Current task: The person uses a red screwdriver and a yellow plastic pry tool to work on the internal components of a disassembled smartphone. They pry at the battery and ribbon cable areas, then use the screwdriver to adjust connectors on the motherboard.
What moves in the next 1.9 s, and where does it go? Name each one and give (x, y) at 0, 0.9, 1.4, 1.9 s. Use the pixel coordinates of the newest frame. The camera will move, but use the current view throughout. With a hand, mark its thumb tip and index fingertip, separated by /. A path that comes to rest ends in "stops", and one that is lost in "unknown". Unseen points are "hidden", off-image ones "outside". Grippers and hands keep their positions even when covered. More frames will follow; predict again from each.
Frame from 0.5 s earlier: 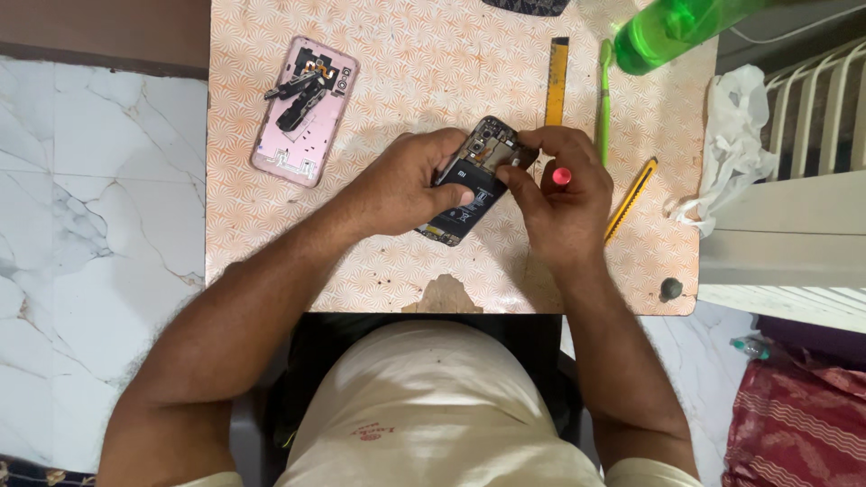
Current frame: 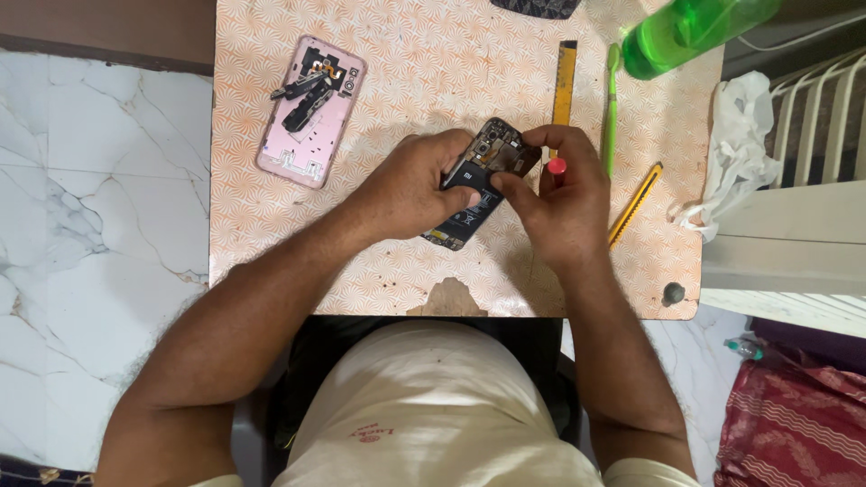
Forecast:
opened smartphone with exposed battery: (478, 183) (477, 186) (481, 179) (451, 162)
red screwdriver: (556, 168) (555, 146) (599, 141) (530, 155)
left hand: (477, 198)/(473, 176) (474, 200)/(475, 175) (476, 192)/(478, 170) (452, 167)/(457, 134)
right hand: (495, 180)/(526, 139) (491, 186)/(530, 149) (537, 154)/(562, 133) (522, 167)/(539, 163)

